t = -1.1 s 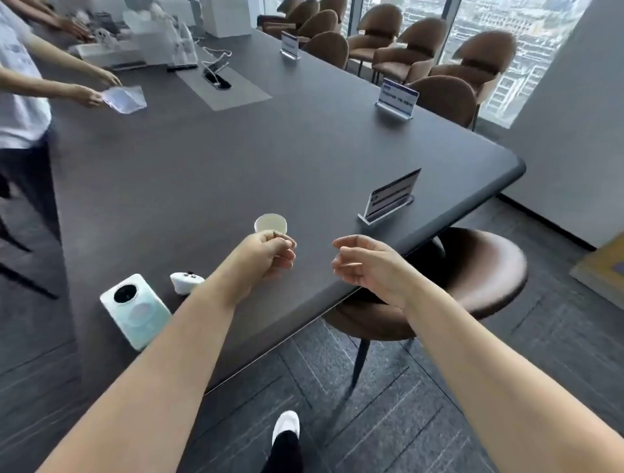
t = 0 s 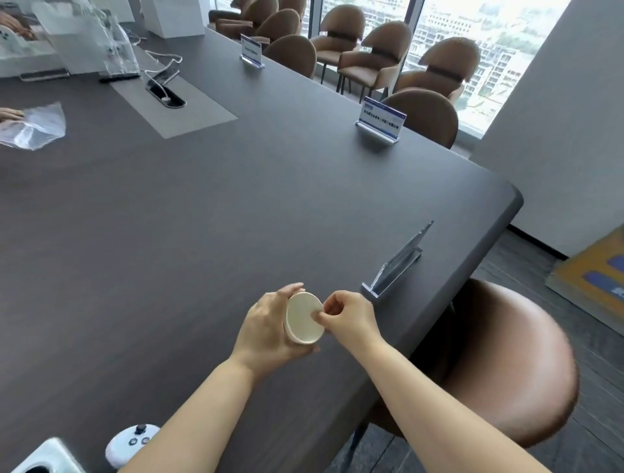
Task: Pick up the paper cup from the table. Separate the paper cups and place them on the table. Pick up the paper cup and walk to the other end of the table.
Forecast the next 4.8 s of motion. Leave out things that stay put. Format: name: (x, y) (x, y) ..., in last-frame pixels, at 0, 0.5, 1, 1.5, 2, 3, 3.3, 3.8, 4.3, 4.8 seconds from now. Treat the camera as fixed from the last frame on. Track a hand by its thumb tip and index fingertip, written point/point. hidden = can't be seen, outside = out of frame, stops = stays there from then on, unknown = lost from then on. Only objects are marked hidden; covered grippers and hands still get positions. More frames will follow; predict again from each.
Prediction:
white printed paper cup: (304, 318) (360, 204) (358, 227) stops
white printed paper cup: hidden (301, 238) (327, 226) (369, 238) (579, 285) outside outside (573, 104) (512, 97) (446, 82)
left hand: (318, 350)/(302, 286) (321, 256)/(294, 219) (338, 244)/(321, 210) (383, 261)/(368, 212) (586, 318)/(587, 250) outside outside (572, 119)/(566, 96) (511, 110)/(511, 89) (453, 112)/(444, 102)
right hand: (313, 314)/(322, 317) (382, 198)/(382, 203) (377, 226)/(376, 226) (379, 229)/(382, 229) (582, 278)/(598, 285) outside outside (561, 104)/(566, 104) (502, 97)/(500, 96) (438, 75)/(438, 76)

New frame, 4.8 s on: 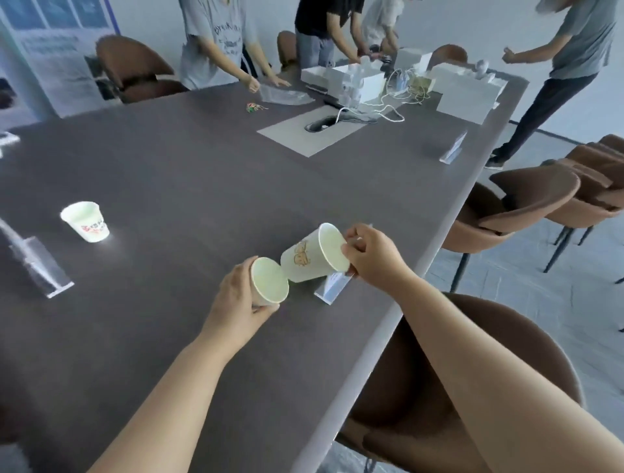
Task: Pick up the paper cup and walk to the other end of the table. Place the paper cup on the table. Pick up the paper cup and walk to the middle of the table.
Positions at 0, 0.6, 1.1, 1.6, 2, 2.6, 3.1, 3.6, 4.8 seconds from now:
white printed paper cup: (315, 254) (314, 233) (313, 237) (313, 237) (313, 237) hidden hidden hidden hidden
white printed paper cup: (267, 282) (263, 242) (285, 238) (440, 253) (598, 280) (600, 231) (516, 167) (454, 122) (449, 129)
left hand: (278, 304)/(257, 257) (283, 248)/(251, 217) (303, 247)/(277, 213) (457, 274)/(449, 227) outside/(611, 260) (616, 249)/(613, 214) (530, 174)/(527, 148) (462, 131)/(458, 120) (440, 126)/(436, 122)
right hand: (349, 245)/(343, 244) (333, 226)/(330, 226) (321, 206)/(325, 209) (461, 243)/(463, 246) outside (623, 225)/outside (535, 157)/(534, 158) (467, 112)/(465, 114) (435, 115)/(432, 118)

